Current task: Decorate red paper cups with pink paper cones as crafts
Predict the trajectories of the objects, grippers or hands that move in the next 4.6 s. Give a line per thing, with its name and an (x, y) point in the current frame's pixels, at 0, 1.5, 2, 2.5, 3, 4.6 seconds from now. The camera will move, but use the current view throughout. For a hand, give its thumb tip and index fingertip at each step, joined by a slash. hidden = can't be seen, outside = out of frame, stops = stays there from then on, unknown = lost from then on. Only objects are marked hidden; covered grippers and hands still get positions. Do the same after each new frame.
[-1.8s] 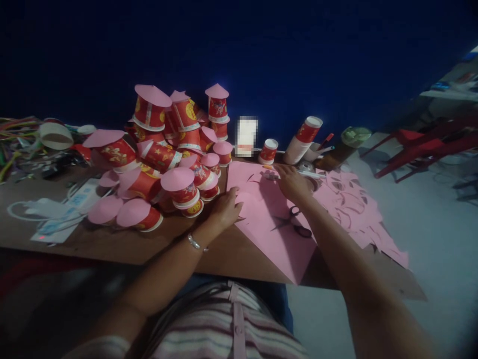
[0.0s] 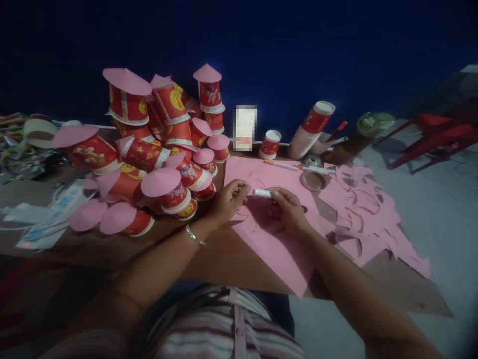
white glue stick: (263, 193) (258, 197) (272, 191) (276, 192) (281, 195) (278, 183)
small clear glue cap: (251, 191) (246, 197) (247, 189) (248, 180) stops
pink paper sheet with cut corner: (281, 246) (281, 246) (281, 246) (281, 246) (298, 237) (303, 231)
left hand: (250, 188)/(249, 191) (260, 201)/(253, 198) (231, 183)/(239, 180) (239, 205)/(243, 203) (239, 206)/(243, 203) (242, 211)/(246, 204)
right hand: (272, 192)/(267, 194) (268, 194)/(264, 203) (278, 188)/(274, 187) (281, 183)/(280, 189) (284, 189)/(284, 194) (285, 176)/(283, 181)

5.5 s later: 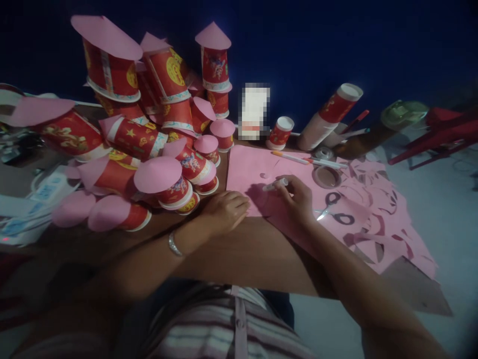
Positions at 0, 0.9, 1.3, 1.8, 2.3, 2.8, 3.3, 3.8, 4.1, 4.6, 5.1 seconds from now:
white glue stick: (276, 184) (264, 187) (266, 185) (260, 193) (266, 183) (261, 192) (267, 183) (298, 166) (287, 171) (279, 184) (262, 189)
left hand: (247, 211)/(249, 207) (249, 213)/(245, 213) (249, 212)/(246, 212) (247, 212)/(241, 215) (248, 212)/(247, 211) (248, 212)/(242, 215) (248, 211)/(247, 210) (247, 211)/(247, 209) (246, 204)/(249, 199) (251, 207)/(251, 203) (248, 210)/(243, 212)
right hand: (276, 183)/(275, 182) (258, 190)/(257, 188) (260, 187)/(259, 184) (256, 194)/(254, 192) (262, 186)/(260, 183) (259, 193)/(256, 190) (262, 185)/(260, 182) (306, 165)/(300, 170) (293, 172)/(289, 175) (280, 184)/(278, 181) (259, 192)/(255, 190)

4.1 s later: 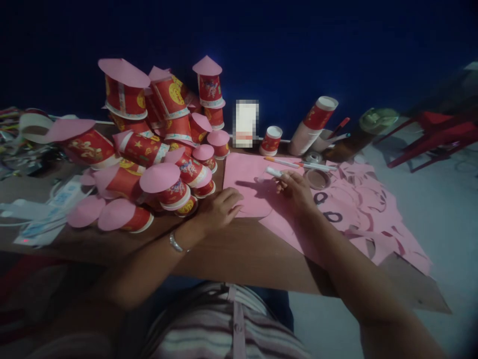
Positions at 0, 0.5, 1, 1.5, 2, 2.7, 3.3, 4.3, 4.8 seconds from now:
white glue stick: (277, 174) (270, 185) (254, 191) (255, 191) (265, 180) (267, 186) (266, 187) (287, 169) (287, 169)
small clear glue cap: (257, 179) (257, 179) (257, 179) (257, 179) hidden hidden hidden (260, 170) hidden
left hand: (240, 204)/(243, 200) (245, 208)/(246, 205) (243, 211)/(238, 214) (243, 212)/(238, 215) (243, 211)/(242, 211) (266, 197)/(263, 179) (264, 190)/(261, 187) (262, 173)/(262, 173) (254, 169)/(260, 160)
right hand: (282, 174)/(279, 177) (270, 185)/(268, 183) (251, 193)/(248, 192) (251, 192)/(247, 190) (266, 180)/(265, 178) (274, 183)/(270, 180) (273, 192)/(273, 183) (292, 171)/(292, 177) (293, 171)/(293, 177)

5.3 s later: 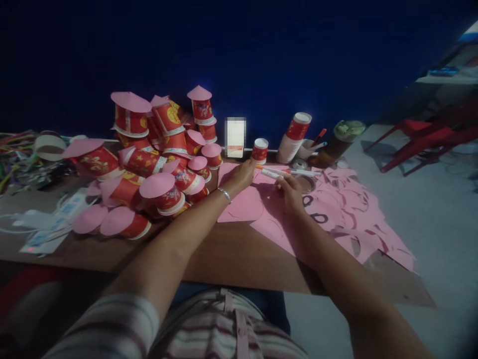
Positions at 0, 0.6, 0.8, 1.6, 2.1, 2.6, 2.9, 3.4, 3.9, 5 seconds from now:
pink paper circle for a cone: (246, 207) (246, 207) (246, 207) (246, 207) (243, 197) (240, 199) (239, 203) (241, 206) stops
white glue stick: (272, 175) (268, 176) (267, 178) (267, 183) stops
right hand: (278, 176)/(278, 183) (274, 179)/(274, 181) (272, 179)/(273, 181) (271, 184)/(268, 178) (248, 201)/(249, 194) (249, 200)/(251, 202) (247, 201)/(250, 203) (245, 201)/(251, 203) (246, 202)/(250, 190) (244, 202)/(247, 207)

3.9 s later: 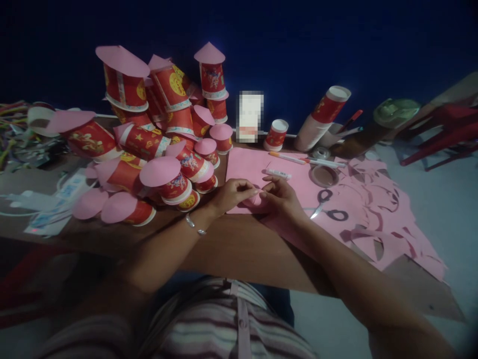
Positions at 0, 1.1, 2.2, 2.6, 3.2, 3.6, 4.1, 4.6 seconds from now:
left hand: (261, 191)/(256, 196) (260, 202)/(254, 201) (262, 203)/(252, 202) (259, 195)/(257, 192) (258, 188)/(255, 189) (262, 200)/(256, 197) (260, 202)/(253, 198) (254, 188)/(251, 191)
right hand: (261, 194)/(264, 180) (258, 194)/(261, 199) (262, 191)/(265, 196) (269, 184)/(271, 190) (269, 184)/(271, 192) (262, 190)/(265, 196) (261, 194)/(262, 196) (260, 198)/(262, 199)

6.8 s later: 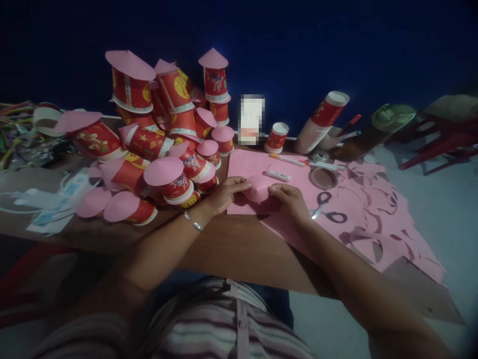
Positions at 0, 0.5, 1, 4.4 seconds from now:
left hand: (254, 183)/(248, 188) (252, 181)/(247, 187) (246, 175)/(242, 180) (252, 182)/(246, 187)

